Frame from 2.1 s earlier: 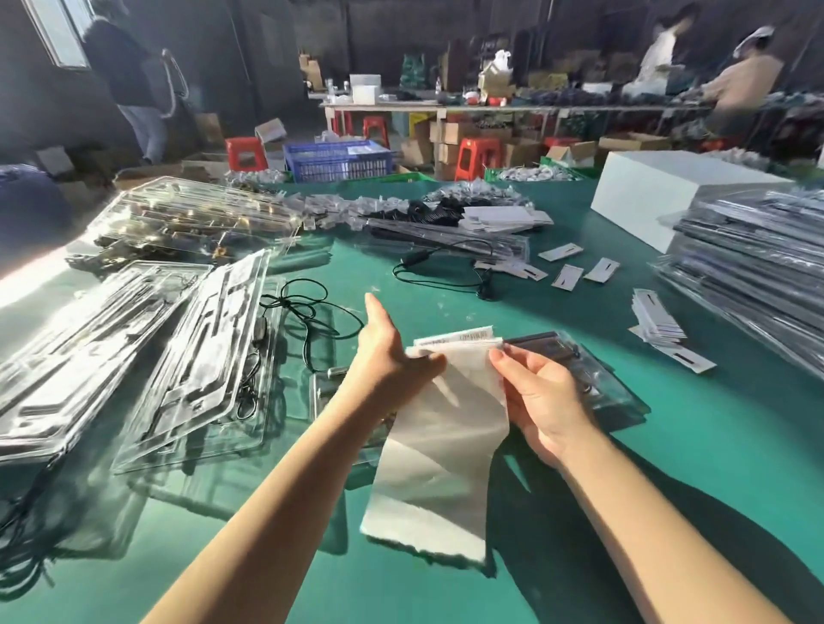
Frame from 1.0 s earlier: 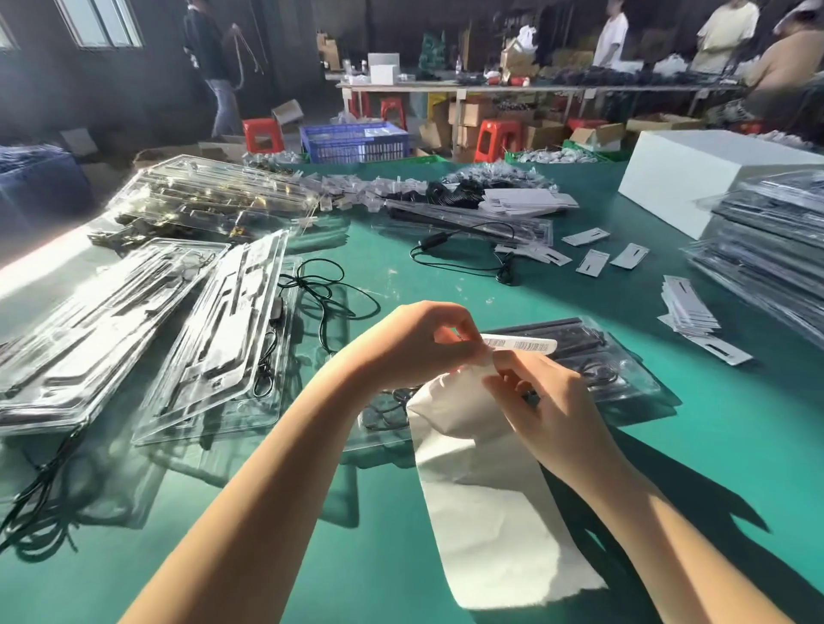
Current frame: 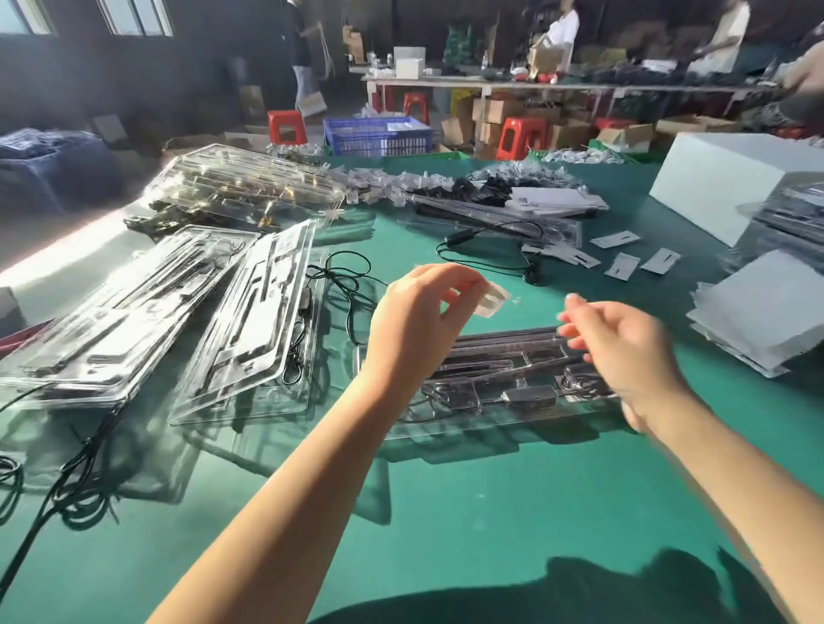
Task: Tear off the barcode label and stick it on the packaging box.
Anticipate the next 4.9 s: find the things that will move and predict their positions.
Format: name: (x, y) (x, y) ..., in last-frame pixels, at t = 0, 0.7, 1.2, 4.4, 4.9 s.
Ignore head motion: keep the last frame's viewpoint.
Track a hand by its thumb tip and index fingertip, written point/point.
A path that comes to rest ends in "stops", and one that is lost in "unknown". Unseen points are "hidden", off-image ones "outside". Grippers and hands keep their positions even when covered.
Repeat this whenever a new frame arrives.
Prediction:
barcode sticker: (489, 300) (452, 353) (438, 396) hidden hidden
black USB cable: (9, 472) (9, 472) (9, 472) (9, 472) (194, 484)
left hand: (478, 283)/(481, 282) (403, 377)/(397, 336) (413, 414)/(429, 397) unknown
right hand: (565, 295)/(558, 323) (467, 348)/(470, 359) (439, 384)/(450, 397) unknown

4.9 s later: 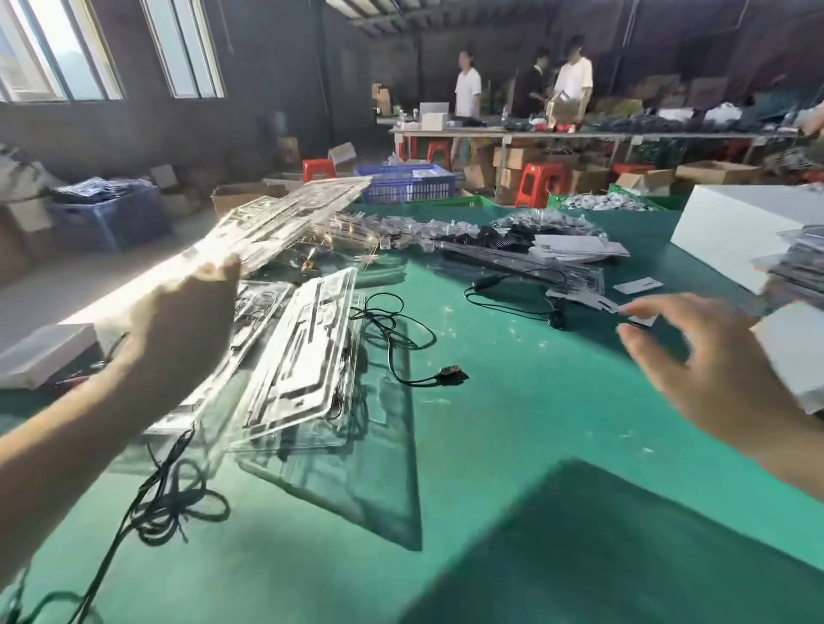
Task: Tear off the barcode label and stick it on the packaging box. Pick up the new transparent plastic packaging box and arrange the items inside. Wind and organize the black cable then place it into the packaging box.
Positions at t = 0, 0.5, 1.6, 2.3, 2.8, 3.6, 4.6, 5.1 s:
clear plastic lamp package: hidden (535, 329) (465, 329) (467, 346) (461, 367) (496, 424) stops
black USB cable: (245, 511) (367, 527) (665, 542) (666, 561) (647, 566) (544, 352) (526, 355) (461, 339)

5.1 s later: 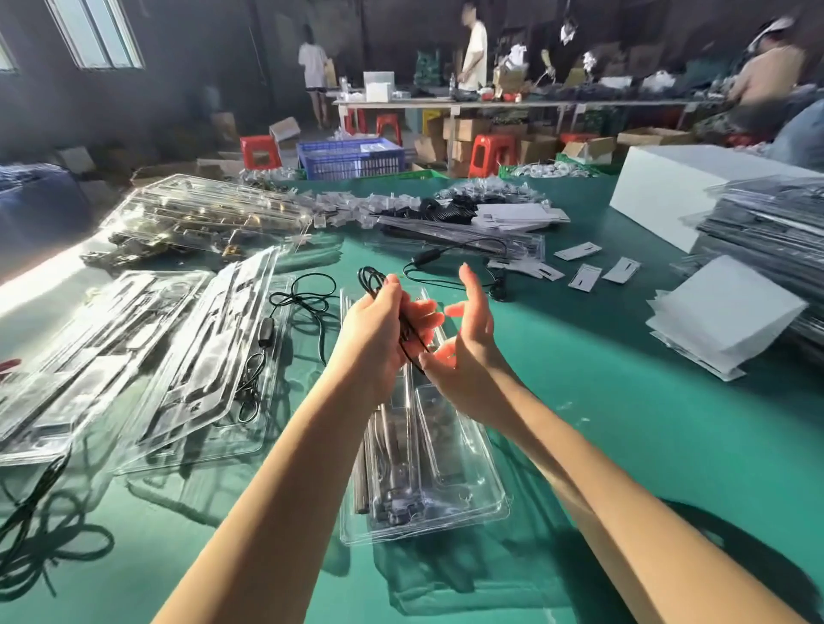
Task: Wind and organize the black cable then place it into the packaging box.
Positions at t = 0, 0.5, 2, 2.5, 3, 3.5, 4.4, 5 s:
clear plastic lamp package: (415, 414) (415, 414) (415, 414) (415, 414) (415, 414) (415, 414) (418, 399) (410, 385)
black USB cable: (397, 319) (456, 324) (413, 333) (425, 338) (406, 330) (485, 362) (498, 380) (488, 391)
left hand: (390, 274)/(410, 295) (479, 328)/(484, 350) (431, 303)/(439, 321) (427, 286)/(450, 335) (416, 278)/(420, 318) (501, 369)/(468, 378) (526, 428)/(459, 374) (441, 474)/(439, 477)
right hand: (411, 346)/(441, 271) (469, 301)/(487, 298) (442, 298)/(447, 312) (451, 302)/(448, 274) (458, 406)/(473, 406) (502, 369)/(494, 360) (499, 370)/(498, 374) (491, 374)/(480, 374)

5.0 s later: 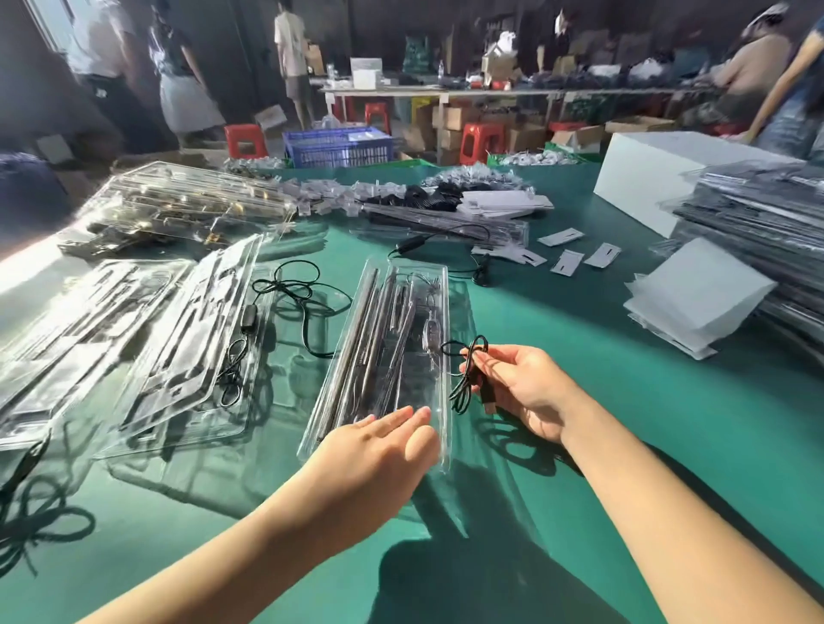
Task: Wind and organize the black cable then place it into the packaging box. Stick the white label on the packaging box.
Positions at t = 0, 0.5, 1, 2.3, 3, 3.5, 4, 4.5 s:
white backing paper strip: (702, 291) (702, 291) (702, 291) (702, 291) (702, 291) (655, 283) (639, 286) (614, 291)
black USB cable: (469, 372) (456, 377) (441, 410) (415, 375) (409, 350) stops
left hand: (419, 449)/(417, 453) (381, 400)/(388, 400) (412, 433)/(394, 432) (421, 455)/(417, 412) (473, 419)/(426, 353) (478, 446)/(418, 413) (472, 442)/(416, 409) (474, 438)/(415, 410)
right hand: (470, 355)/(459, 355) (444, 354)/(445, 364) (425, 381)/(429, 387) (420, 402)/(429, 377) (661, 311)/(739, 284) (668, 300)/(720, 279) (698, 286)/(701, 276) (691, 319)/(677, 301)

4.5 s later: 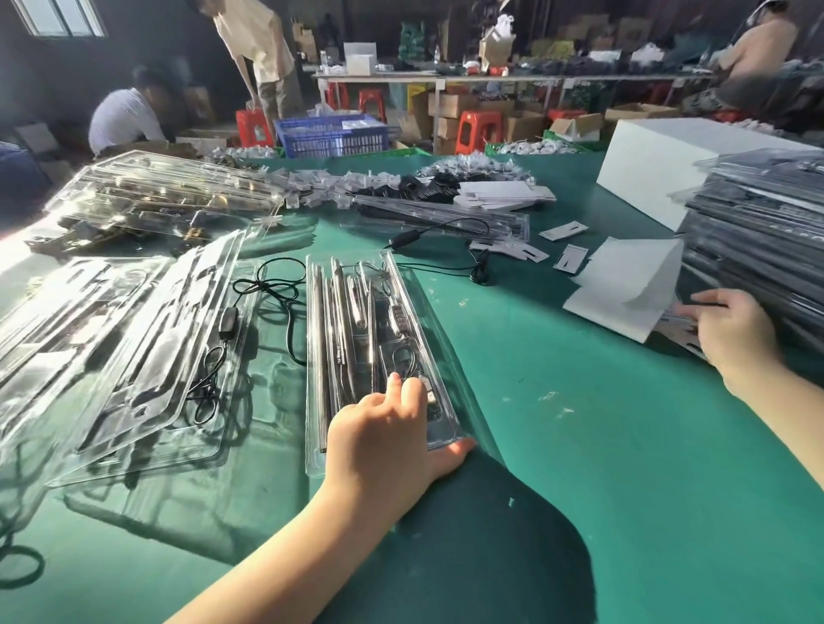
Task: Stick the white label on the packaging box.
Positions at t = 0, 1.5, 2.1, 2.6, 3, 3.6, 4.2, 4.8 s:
clear plastic lamp package: (376, 356) (372, 344) stops
white product label card: hidden (723, 321) (475, 401) (469, 391) (464, 379) (460, 371) (454, 377) (442, 374)
left hand: (472, 458)/(407, 428) (456, 432)/(409, 417) (417, 394)/(406, 410) (409, 395)/(401, 410) (406, 395)/(398, 410) (408, 398)/(397, 411) (404, 399)/(402, 397) (422, 407)/(411, 398)
right hand: (706, 321)/(691, 302) (725, 340)/(717, 333) (465, 401)/(462, 401) (448, 383)/(448, 379) (454, 374)/(449, 366) (457, 351)/(446, 344) (452, 379)/(443, 375) (433, 361)/(438, 355)

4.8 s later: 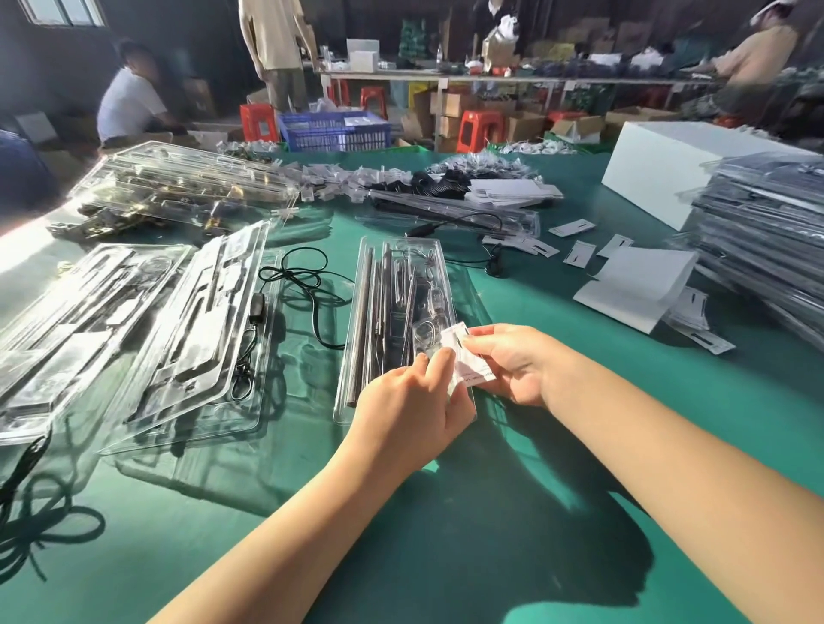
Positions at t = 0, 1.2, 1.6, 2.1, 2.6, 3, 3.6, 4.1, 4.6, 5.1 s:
clear plastic lamp package: (402, 325) (400, 324) (400, 324) (400, 324) (399, 324) (401, 323) (403, 329) (420, 286) (374, 282) (380, 282)
black USB cable: (426, 337) hidden hidden hidden hidden hidden hidden (461, 331) (427, 301) (431, 302)
white product label card: (466, 356) (451, 354) (443, 353) (440, 350) (434, 348) (434, 347) (440, 348) (479, 333) (446, 301) (451, 305)
left hand: (456, 381)/(440, 376) (448, 375)/(435, 381) (459, 379)/(440, 373) (442, 404)/(439, 378) (457, 385)/(424, 351) (488, 402)/(448, 363) (481, 404)/(449, 375) (440, 341)/(423, 340) (419, 321)/(402, 318) (423, 323)/(405, 319)
right hand: (457, 344)/(462, 339) (449, 343)/(440, 339) (441, 342)/(437, 337) (438, 346)/(442, 329) (442, 354)/(448, 331) (453, 335)/(462, 339) (448, 325)/(454, 345) (483, 300)/(478, 293) (476, 347)/(479, 345) (481, 354)/(487, 342)

